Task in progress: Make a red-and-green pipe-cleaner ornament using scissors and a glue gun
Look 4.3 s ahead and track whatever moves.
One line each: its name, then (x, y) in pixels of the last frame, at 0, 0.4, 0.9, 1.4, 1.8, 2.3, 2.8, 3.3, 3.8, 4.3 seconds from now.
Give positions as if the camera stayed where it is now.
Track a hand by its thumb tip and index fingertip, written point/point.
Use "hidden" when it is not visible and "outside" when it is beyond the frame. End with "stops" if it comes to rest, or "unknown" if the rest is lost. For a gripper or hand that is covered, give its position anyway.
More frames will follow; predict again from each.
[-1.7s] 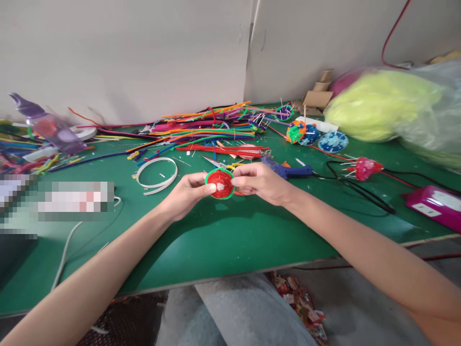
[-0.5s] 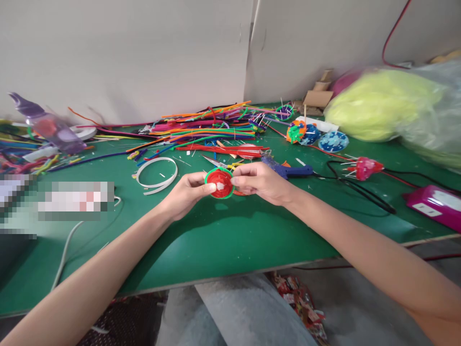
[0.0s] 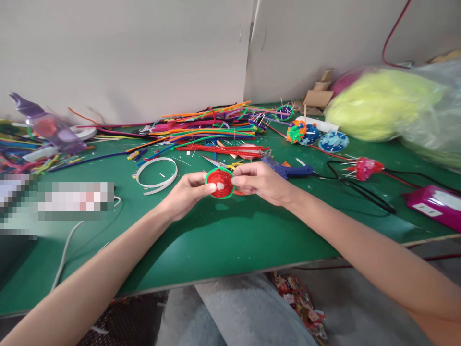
red-and-green pipe-cleaner ornament: (220, 184) (220, 182) (219, 182) (219, 182) (220, 183) (221, 183) (221, 182) (221, 182) (221, 182) (213, 176)
left hand: (219, 187)/(221, 184) (219, 186)/(220, 184) (218, 186)/(219, 183) (218, 185)/(218, 184) (219, 186)/(221, 183) (219, 187)/(220, 185) (220, 188)/(220, 185) (220, 188)/(220, 185) (219, 186)/(220, 183) (212, 179)/(215, 177)
right hand: (229, 181)/(239, 186) (229, 179)/(240, 184) (228, 178)/(238, 185) (227, 179)/(238, 187) (223, 183)/(236, 190) (224, 184)/(233, 190) (223, 187)/(234, 190) (225, 186)/(234, 190) (227, 179)/(235, 187) (225, 172)/(229, 180)

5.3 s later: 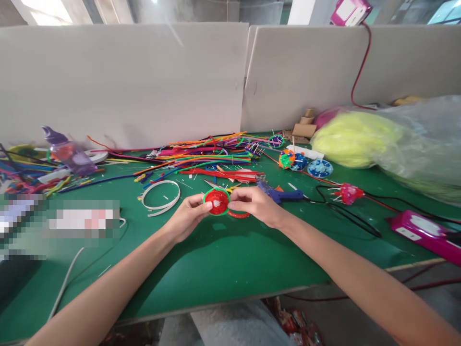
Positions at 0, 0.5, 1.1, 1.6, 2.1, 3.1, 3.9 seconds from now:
red-and-green pipe-cleaner ornament: (216, 202) (216, 200) (220, 195) (222, 197) (218, 196) (221, 210) (219, 208)
right hand: (225, 207)/(234, 209) (225, 208)/(231, 210) (227, 205)/(232, 203) (236, 195)/(237, 203) (237, 194)/(230, 196) (224, 206)/(228, 207) (227, 200)/(232, 207)

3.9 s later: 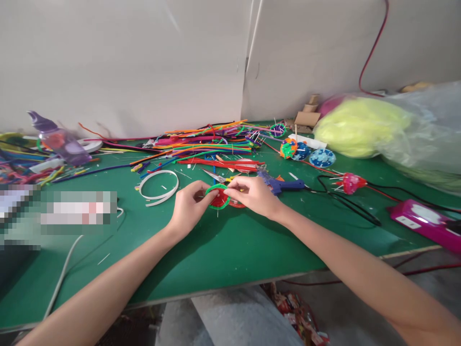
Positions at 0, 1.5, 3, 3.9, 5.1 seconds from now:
red-and-green pipe-cleaner ornament: (218, 197) (218, 195) (224, 210) (224, 209) (227, 212)
left hand: (217, 192)/(213, 195) (221, 193)/(214, 192) (225, 202)/(219, 210) (222, 200)/(218, 207) (222, 206)/(223, 210)
right hand: (226, 189)/(231, 196) (227, 194)/(237, 203) (229, 198)/(233, 203) (224, 196)/(227, 199) (223, 206)/(231, 203)

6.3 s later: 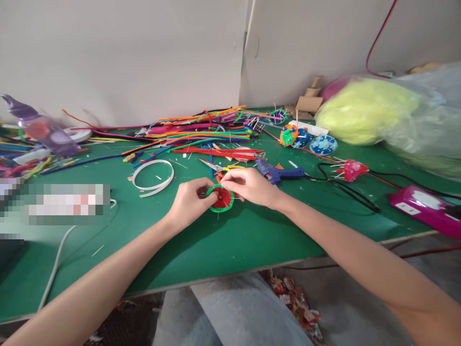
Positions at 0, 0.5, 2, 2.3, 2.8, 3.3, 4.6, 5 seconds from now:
left hand: (217, 194)/(217, 196) (218, 194)/(217, 196) (218, 193)/(220, 192) (219, 192)/(218, 192) (219, 185)/(218, 185) (219, 194)/(217, 197) stops

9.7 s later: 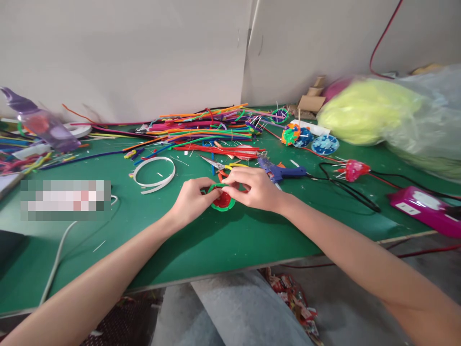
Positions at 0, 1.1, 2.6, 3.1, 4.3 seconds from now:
red-and-green pipe-cleaner ornament: (223, 198) (223, 198) (223, 193) (225, 191) (222, 186)
left hand: (222, 189)/(216, 199) (221, 188)/(219, 196) (220, 186)/(218, 194) (224, 184)/(225, 185) (219, 180)/(218, 181)
right hand: (225, 188)/(226, 191) (220, 186)/(228, 188) (222, 184)/(228, 185) (228, 189)/(236, 189) (226, 185)/(226, 182)

